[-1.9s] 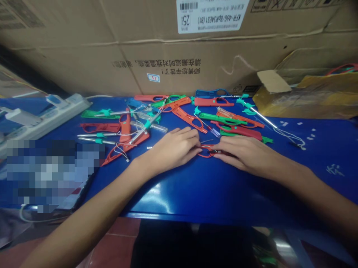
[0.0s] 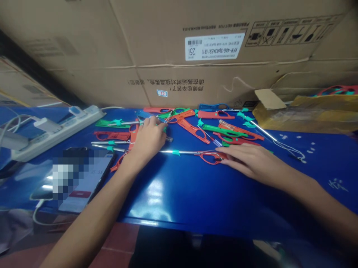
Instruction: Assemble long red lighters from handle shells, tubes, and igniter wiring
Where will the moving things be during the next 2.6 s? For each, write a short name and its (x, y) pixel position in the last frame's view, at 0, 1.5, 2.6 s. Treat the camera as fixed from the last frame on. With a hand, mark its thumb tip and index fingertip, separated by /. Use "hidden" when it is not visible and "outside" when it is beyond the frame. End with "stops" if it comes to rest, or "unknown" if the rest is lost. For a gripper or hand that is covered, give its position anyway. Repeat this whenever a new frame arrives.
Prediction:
left hand: (162, 131)/(166, 126) (177, 128)/(178, 131) (206, 154)/(206, 151)

